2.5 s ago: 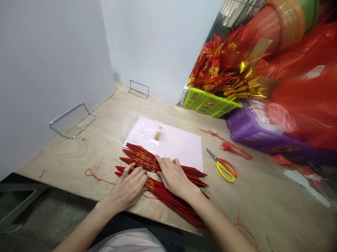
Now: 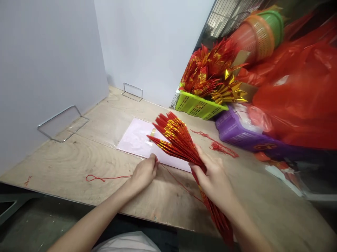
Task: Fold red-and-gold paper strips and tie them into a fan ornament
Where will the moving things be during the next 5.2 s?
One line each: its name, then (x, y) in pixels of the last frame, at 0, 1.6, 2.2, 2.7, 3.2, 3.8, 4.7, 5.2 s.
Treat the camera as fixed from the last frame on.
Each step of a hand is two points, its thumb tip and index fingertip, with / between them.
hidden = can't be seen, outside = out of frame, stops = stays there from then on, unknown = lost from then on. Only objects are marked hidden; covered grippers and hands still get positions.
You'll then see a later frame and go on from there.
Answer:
bundle of pleated red-and-gold paper strips: (196, 162) hidden (155, 183) (157, 185) (160, 181) (161, 181) (157, 181) (158, 183)
red tying string: (157, 163) (157, 172) (166, 167) (174, 169) (185, 163) (191, 160) (164, 152) (164, 159)
left hand: (158, 161)/(158, 165) (141, 196)/(143, 209) (148, 213)/(142, 231) (159, 193)/(152, 206) (187, 156)/(186, 150) (194, 156)/(191, 149) (171, 121)/(169, 124) (173, 129)/(170, 133)

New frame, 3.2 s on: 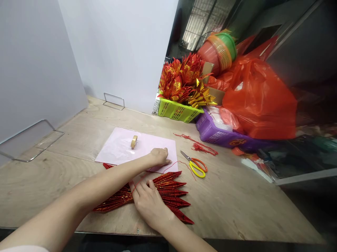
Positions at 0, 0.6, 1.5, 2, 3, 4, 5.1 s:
red tying string: (166, 168) (170, 164) (137, 158) (135, 164) (137, 180) (145, 176) (147, 175)
left hand: (170, 161)/(169, 155) (176, 159)/(174, 153) (143, 129)/(143, 131) (145, 136)/(143, 140) (149, 143)/(147, 146) (145, 151)/(155, 144) (146, 159)/(147, 161)
right hand: (136, 193)/(130, 180) (136, 194)/(131, 185) (137, 198)/(131, 176) (137, 193)/(141, 173) (155, 163)/(148, 171) (142, 157)/(138, 163) (149, 156)/(144, 158)

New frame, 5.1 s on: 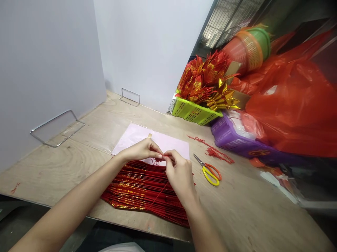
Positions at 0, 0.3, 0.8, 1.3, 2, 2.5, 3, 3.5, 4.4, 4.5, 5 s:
left hand: (163, 159)/(163, 160) (165, 152)/(155, 156) (156, 155)/(151, 153) (152, 144)/(161, 146) (165, 153)/(162, 153) (161, 152)/(159, 156) (159, 153)/(156, 157) (146, 196)/(142, 201) (161, 154)/(163, 154) stops

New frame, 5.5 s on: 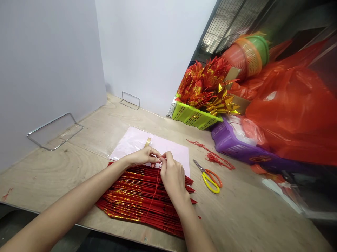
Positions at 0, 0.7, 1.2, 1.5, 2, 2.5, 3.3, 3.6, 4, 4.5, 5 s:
bundle of pleated red-and-gold paper strips: (148, 197) (148, 197) (148, 197) (148, 197) (148, 197) (148, 197) (151, 193) (150, 191) (150, 193) stops
red tying string: (157, 178) (155, 175) (156, 183) (153, 187) (152, 190) (151, 186) (151, 185) (152, 184) (152, 188) (150, 194) (151, 187)
left hand: (164, 163)/(161, 166) (159, 157)/(155, 157) (167, 147)/(159, 150) (172, 141)/(159, 146) (174, 157)/(163, 158) (166, 164)/(159, 163) (159, 169)/(155, 170) (159, 164)/(155, 165) (156, 172)/(150, 171) (153, 178)/(149, 177) (156, 176)/(150, 175)
right hand: (164, 159)/(162, 160) (163, 173)/(161, 178) (160, 195)/(156, 202) (159, 206)/(153, 211) (149, 226)/(144, 231) (157, 203)/(157, 189) (149, 191)/(156, 179) (157, 200)/(159, 199) (162, 214)/(154, 217) (153, 221)/(146, 230) (154, 199)/(153, 188)

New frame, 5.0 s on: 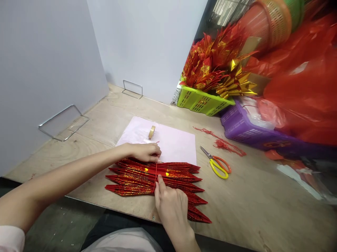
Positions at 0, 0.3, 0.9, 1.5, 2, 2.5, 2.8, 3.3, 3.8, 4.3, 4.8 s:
left hand: (160, 162)/(155, 162) (160, 160)/(156, 160) (160, 158)/(156, 159) (157, 154)/(153, 153) (163, 147)/(158, 148) (172, 146)/(159, 150) (176, 145)/(162, 150) (173, 148)/(163, 146) (171, 148)/(162, 147) (169, 154)/(162, 152) (178, 152)/(167, 152)
right hand: (159, 183)/(159, 174) (160, 178)/(160, 168) (163, 174)/(162, 166) (163, 201)/(155, 206) (158, 206)/(152, 214) (157, 186)/(158, 197) (157, 182)/(154, 191) (151, 191)/(149, 197) (151, 190)/(150, 195) (152, 194)/(150, 199) (153, 196)/(152, 205)

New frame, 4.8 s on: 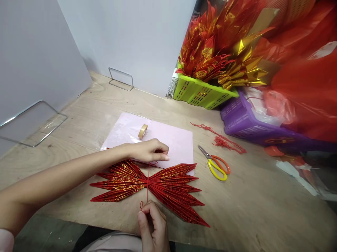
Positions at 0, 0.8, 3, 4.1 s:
red tying string: (148, 183) (148, 187) (153, 189) (162, 193)
left hand: (171, 160)/(159, 159) (166, 164)/(156, 164) (173, 177)/(158, 173) (166, 187)/(157, 188)
right hand: (142, 213)/(141, 222) (143, 227)/(142, 236) (143, 222)/(139, 235) (186, 200)/(180, 210)

